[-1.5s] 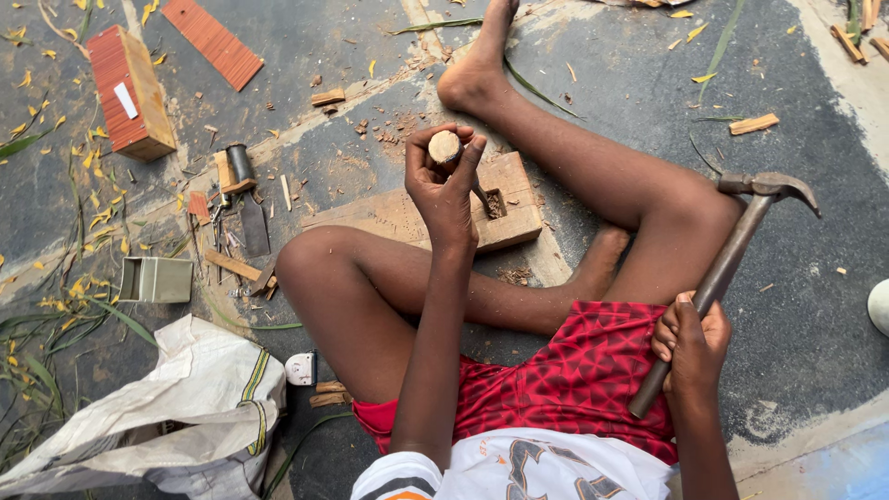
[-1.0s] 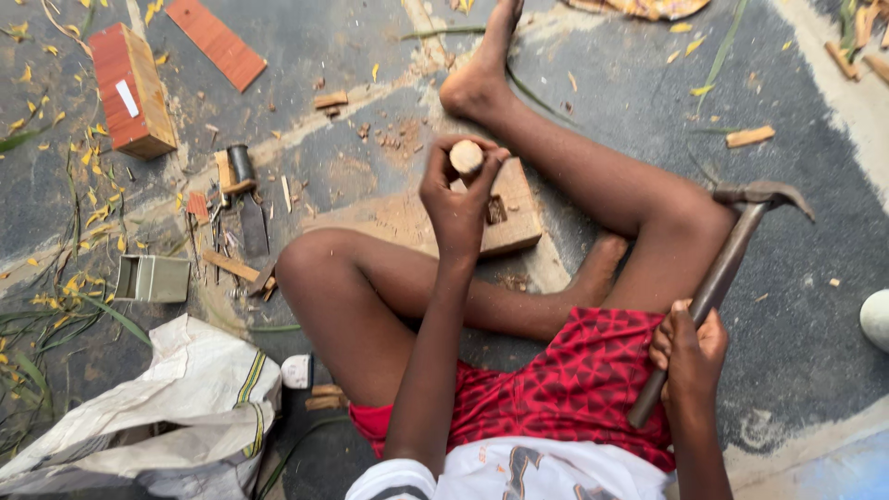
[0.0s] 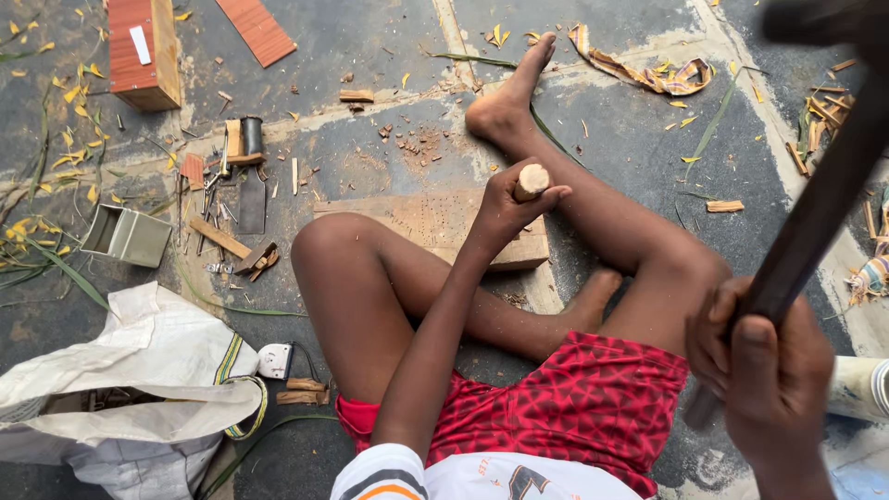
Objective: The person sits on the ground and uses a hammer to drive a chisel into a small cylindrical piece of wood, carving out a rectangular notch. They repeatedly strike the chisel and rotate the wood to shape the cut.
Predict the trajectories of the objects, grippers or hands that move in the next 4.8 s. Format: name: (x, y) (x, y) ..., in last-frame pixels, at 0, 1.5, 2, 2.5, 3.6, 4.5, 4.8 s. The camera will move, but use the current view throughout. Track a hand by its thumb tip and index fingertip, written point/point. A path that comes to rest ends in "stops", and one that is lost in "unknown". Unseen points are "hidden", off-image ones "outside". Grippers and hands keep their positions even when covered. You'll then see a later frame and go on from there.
claw hammer: (813, 208) (725, 337) (680, 335) (749, 245) hidden hidden hidden
wooden-handled chisel: (522, 201) (463, 218) (533, 202) (452, 245) (616, 317) (538, 229) (515, 257)
left hand: (566, 193)/(546, 196) (453, 196)/(437, 166) (517, 155)/(518, 144) (387, 201)/(390, 187) (671, 311)/(667, 299) (498, 190)/(477, 175) (498, 193)/(474, 177)
right hand: (737, 325)/(707, 319) (694, 368)/(694, 369) (643, 370)/(649, 370) (728, 299)/(749, 287) (583, 328)/(601, 290) (520, 237)/(534, 229) (503, 289)/(514, 280)

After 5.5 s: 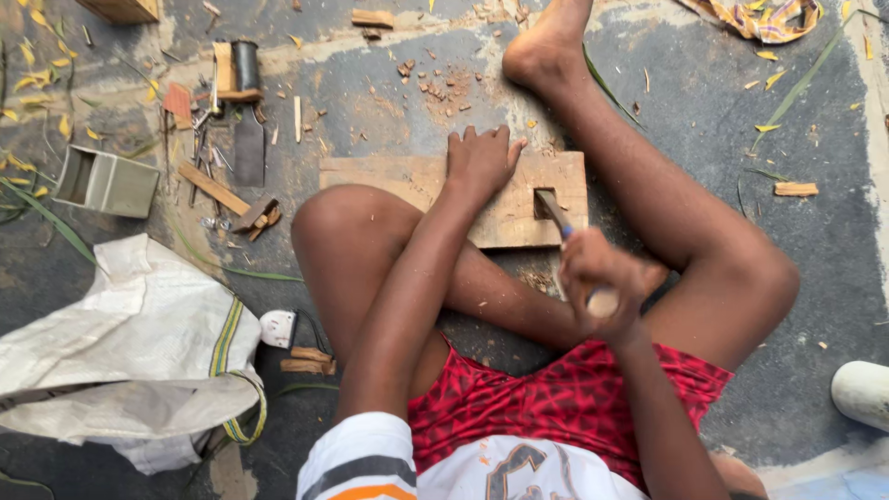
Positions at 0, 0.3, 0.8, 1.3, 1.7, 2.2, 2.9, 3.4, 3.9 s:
wooden-handled chisel: (571, 239) (626, 167) (601, 145) (585, 144) (577, 143) (561, 142) (574, 125) (555, 131) (624, 129)
left hand: (522, 142)/(501, 138) (526, 140)/(502, 136) (514, 145)/(502, 120) (678, 137)/(685, 78) (707, 66)/(664, 44) (651, 61)/(623, 66) (485, 39)/(495, 27) (479, 51)/(481, 27) (495, 59)/(497, 40)
right hand: (566, 271)/(572, 270) (608, 128)/(616, 123) (601, 82)/(606, 89) (611, 146)/(582, 132) (596, 101)/(607, 79) (556, 57)/(565, 38) (553, 52)/(564, 40) (536, 63)/(545, 53) (630, 53)/(638, 40)

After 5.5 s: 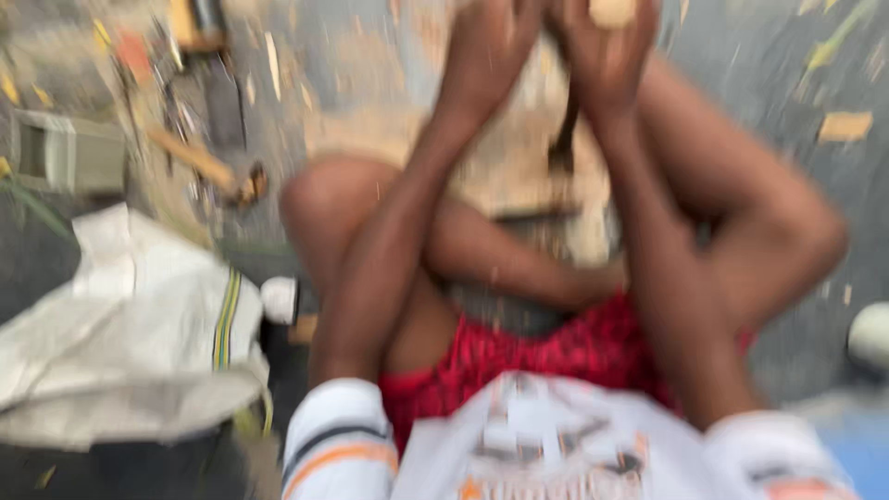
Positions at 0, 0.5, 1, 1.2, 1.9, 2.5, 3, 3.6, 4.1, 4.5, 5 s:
wooden-handled chisel: (578, 90) (588, 147) (640, 150) (592, 87) (554, 84) (624, 96) (638, 277) (640, 311) (653, 371) (656, 243) (622, 290)
left hand: (545, 10)/(530, 6) outside outside outside outside (511, 2)/outside (524, 56)/(516, 15) (553, 133)/(578, 97) (562, 239)/(591, 247) (553, 188)/(570, 170) (539, 166)/(561, 150)
right hand: (568, 43)/(591, 28) (580, 57)/(608, 48) (674, 83)/(707, 79) (602, 2)/(622, 6) outside outside (649, 287)/(662, 296) (613, 309)/(621, 316) (643, 351)/(652, 354) (640, 202)/(649, 203) (579, 321)/(595, 317)

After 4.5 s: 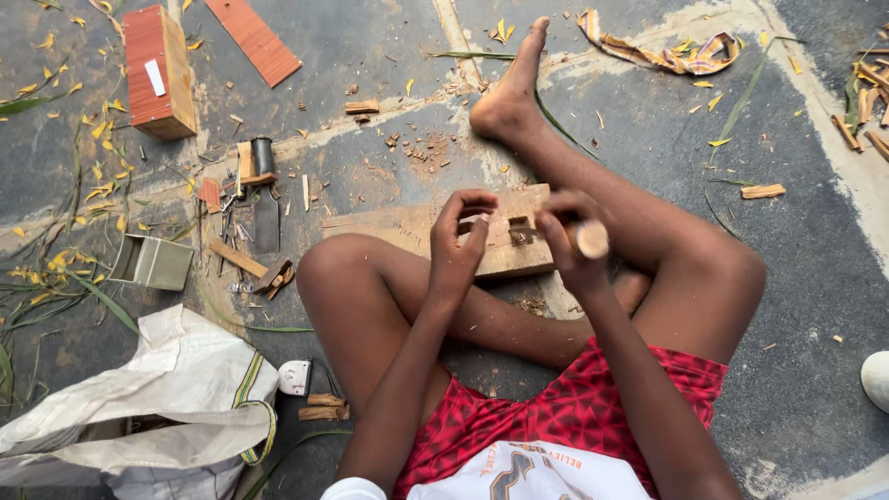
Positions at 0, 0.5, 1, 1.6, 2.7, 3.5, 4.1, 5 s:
wooden-handled chisel: (558, 235) (551, 281) (547, 278) (546, 294) (546, 294) (546, 294) (546, 294) (521, 201)
left hand: (483, 214)/(490, 199) (474, 204)/(488, 192) (485, 210)/(500, 199) (548, 215)/(526, 167) (519, 249)/(545, 207) (589, 372)/(607, 345) (598, 436)/(639, 364) (546, 150)/(549, 135)
right hand: (542, 210)/(546, 208) (532, 322)/(539, 312) (529, 313)/(533, 302) (571, 289)/(589, 227) (471, 306)/(464, 250) (546, 387)/(525, 304) (737, 404)/(748, 348) (701, 378)/(708, 379)

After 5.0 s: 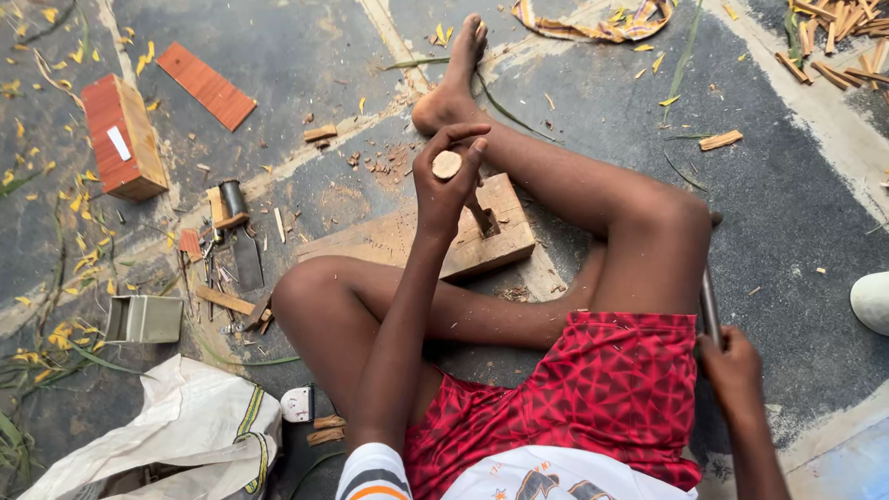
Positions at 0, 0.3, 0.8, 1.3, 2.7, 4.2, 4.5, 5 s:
claw hammer: (710, 306) (781, 275) (644, 273) (662, 292) (764, 226) (765, 323) (720, 312) (657, 309)
wooden-handled chisel: (467, 196) (464, 193) (490, 179) (503, 161) (484, 173) (509, 197) (494, 185) (428, 217)
left hand: (484, 143)/(485, 128) (485, 140)/(485, 128) (533, 155)/(526, 110) (552, 140)/(532, 136) (532, 170)/(523, 147) (507, 144)/(532, 160) (515, 135)/(523, 156) (361, 175)/(379, 172)
right hand: (701, 338)/(710, 338) (745, 339)/(744, 354) (629, 339)/(626, 349) (634, 355)/(634, 353) (737, 269)/(699, 276) (753, 360)/(736, 376) (701, 351)/(697, 363) (645, 350)/(643, 363)

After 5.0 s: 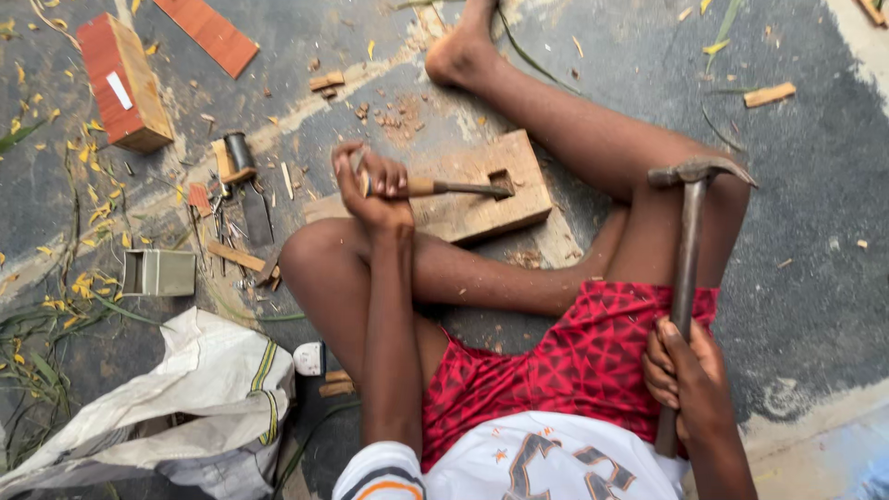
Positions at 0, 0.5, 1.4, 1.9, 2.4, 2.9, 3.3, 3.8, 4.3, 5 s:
claw hammer: (683, 285) (669, 284) (673, 281) (674, 280) (672, 278) (675, 278) (730, 232) (713, 203) (839, 190) (767, 181)
wooden-handled chisel: (436, 187) (477, 158) (476, 169) (474, 158) (476, 159) (507, 135) (555, 132) (587, 138) (583, 133) (584, 126)
left hand: (364, 144)/(384, 140) (450, 83)/(480, 80) (464, 107)/(496, 109) (494, 114)/(488, 103) (493, 113)/(489, 118) (541, 106)/(531, 90) (593, 141)/(593, 89) (618, 151)/(624, 93) (618, 147)/(620, 91) (617, 144)/(616, 107)
right hand: (666, 328)/(663, 342) (651, 325)/(652, 342) (654, 321)/(655, 338) (652, 319)/(651, 332) (651, 317)/(652, 331) (653, 316)/(653, 330) (694, 306)/(686, 317) (702, 271)/(695, 287) (799, 225)/(786, 255) (770, 252)/(789, 280)

